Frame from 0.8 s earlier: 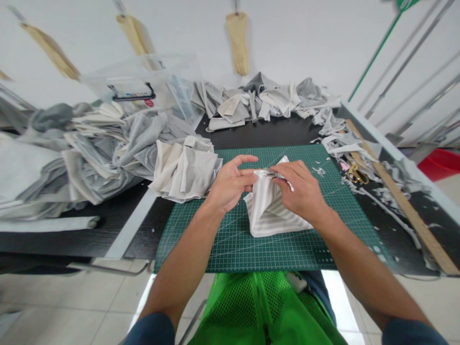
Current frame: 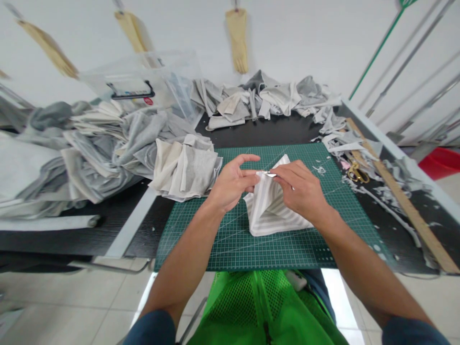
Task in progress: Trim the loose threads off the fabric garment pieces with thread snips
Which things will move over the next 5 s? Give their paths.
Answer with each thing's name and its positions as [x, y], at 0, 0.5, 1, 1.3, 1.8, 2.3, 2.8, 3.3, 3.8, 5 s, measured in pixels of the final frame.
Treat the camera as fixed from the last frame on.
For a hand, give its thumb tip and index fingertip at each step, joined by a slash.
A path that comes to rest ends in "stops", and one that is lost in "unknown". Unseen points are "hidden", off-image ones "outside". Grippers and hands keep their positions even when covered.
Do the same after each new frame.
black-handled thread snips: [275, 175] [275, 176] [276, 177] [277, 177] [278, 177] [278, 177] [280, 174] [288, 175] [287, 170] [286, 180]
left hand: [266, 180]/[259, 161] [265, 180]/[260, 161] [263, 177]/[254, 160] [264, 178]/[257, 161] [266, 179]/[257, 161] [267, 180]/[259, 161] [267, 180]/[259, 161] [268, 177]/[259, 158] [273, 182]/[268, 176] [275, 185]/[273, 181]
right hand: [279, 180]/[267, 175] [279, 180]/[266, 176] [278, 181]/[267, 174] [278, 180]/[268, 175] [278, 179]/[268, 175] [278, 180]/[268, 176] [281, 176]/[272, 171] [272, 182]/[272, 171] [276, 177]/[276, 169] [276, 183]/[272, 179]

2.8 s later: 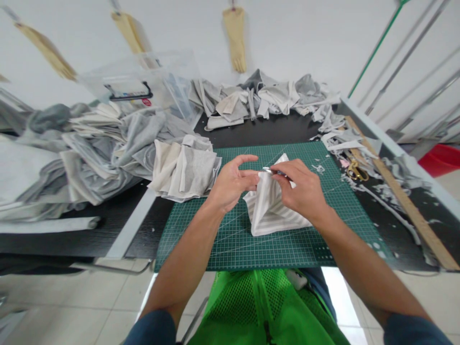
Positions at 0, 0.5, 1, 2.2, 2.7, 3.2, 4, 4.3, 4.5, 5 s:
black-handled thread snips: [278, 173] [286, 174] [285, 170] [284, 179] [284, 179] [284, 179] [286, 170] [290, 174] [294, 174] [277, 147]
white striped fabric piece: [275, 207] [276, 206] [276, 205] [276, 206] [276, 206] [276, 206] [274, 203] [274, 198] [275, 196] [273, 189]
left hand: [265, 180]/[257, 160] [266, 177]/[257, 158] [271, 182]/[266, 176] [274, 185]/[272, 181] [274, 184]/[272, 181] [275, 184]/[271, 182] [256, 165]/[253, 171] [245, 171]/[247, 167] [234, 163]/[237, 159] [238, 163]/[236, 145]
right hand: [280, 176]/[270, 170] [270, 182]/[270, 170] [274, 176]/[274, 169] [275, 183]/[271, 178] [275, 183]/[271, 178] [275, 183]/[272, 180] [273, 173]/[273, 164] [279, 181]/[285, 181] [285, 183]/[293, 185] [261, 153]/[262, 158]

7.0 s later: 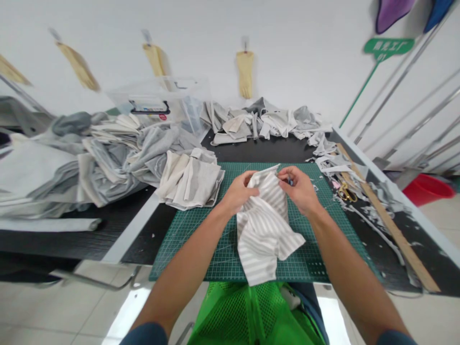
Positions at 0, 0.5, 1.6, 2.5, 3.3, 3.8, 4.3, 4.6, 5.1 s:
black-handled thread snips: [290, 178] [294, 182] [299, 179] [303, 184] [290, 185] [317, 188] [290, 183] [290, 183] [299, 182]
white striped fabric piece: [264, 222] [269, 220] [277, 194] [282, 199] [280, 204] [270, 196] [258, 199] [260, 199] [269, 201]
left hand: [259, 195]/[262, 175] [256, 177]/[253, 175] [239, 179]/[238, 182] [249, 197]/[258, 191] [270, 197]/[268, 170] [243, 173]/[244, 168] [228, 189]/[228, 185] [228, 182]/[228, 180] [237, 191]/[234, 190]
right hand: [278, 183]/[279, 176] [280, 182]/[279, 184] [296, 180]/[291, 173] [305, 191]/[306, 189] [284, 188]/[279, 188] [303, 198]/[303, 194] [286, 185]/[286, 185] [289, 187]/[291, 187] [296, 186]/[300, 185]

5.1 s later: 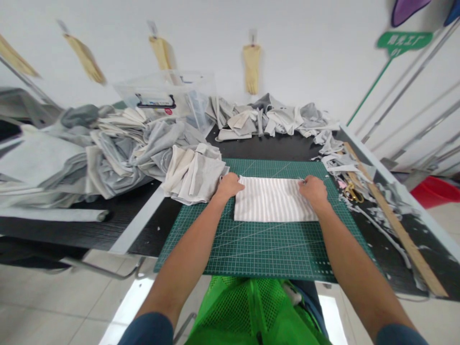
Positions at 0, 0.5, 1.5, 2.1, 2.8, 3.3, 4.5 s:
black-handled thread snips: [304, 181] [302, 181] [281, 191] [298, 193] hidden hidden [253, 159]
white striped fabric piece: [273, 199] [273, 198] [262, 192] [283, 204] [287, 199] [283, 201] [204, 176]
left hand: [242, 188]/[239, 187] [246, 182]/[244, 182] [244, 179]/[243, 170] [287, 191]/[284, 181] [271, 197]/[261, 191] [266, 190]/[265, 187] [237, 162]/[237, 154]
right hand: [301, 184]/[305, 184] [300, 186]/[303, 182] [270, 192]/[266, 191] [289, 178]/[283, 186] [296, 189]/[297, 184] [293, 192]/[298, 189] [250, 163]/[248, 161]

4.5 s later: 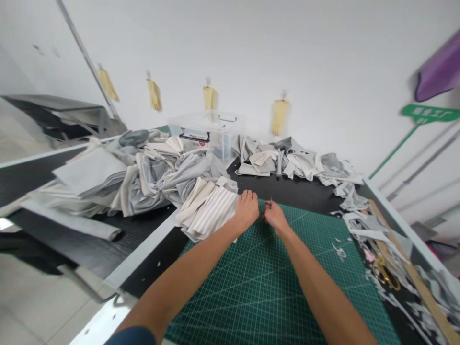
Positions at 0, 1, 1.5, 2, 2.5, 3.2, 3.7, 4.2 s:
black-handled thread snips: [270, 203] [285, 190] [311, 216] [298, 239] [313, 250] hidden hidden [325, 243]
gray and cream fabric pieces: [260, 162] [264, 169] [290, 202] [291, 215] [289, 218] [314, 270] [304, 269] [280, 268]
left hand: [254, 204]/[255, 195] [269, 178]/[270, 180] [279, 210]/[284, 212] [275, 225]/[278, 220] [279, 234]/[285, 219] [289, 247]/[287, 246] [285, 240]/[287, 232] [286, 246]/[285, 220]
right hand: [267, 207]/[265, 203] [284, 191]/[283, 188] [307, 217]/[307, 215] [290, 242]/[296, 235] [309, 232]/[310, 239] [323, 235]/[317, 234] [315, 238]/[310, 237] [310, 240]/[309, 240]

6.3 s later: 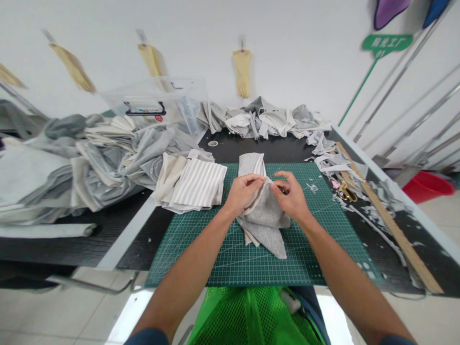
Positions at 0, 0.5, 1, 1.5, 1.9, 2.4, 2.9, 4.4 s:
left hand: [263, 184]/[266, 182] [274, 198]/[272, 189] [268, 185]/[268, 187] [266, 185]/[267, 185] [265, 185]/[266, 183] [262, 183]/[263, 181] [263, 184]/[265, 181] [267, 185]/[266, 182]
right hand: [271, 186]/[273, 177] [273, 185]/[272, 190] [279, 183]/[278, 175] [277, 186]/[279, 168] [277, 192]/[274, 174] [275, 187]/[274, 174] [275, 186]/[271, 176] [276, 187]/[269, 180]

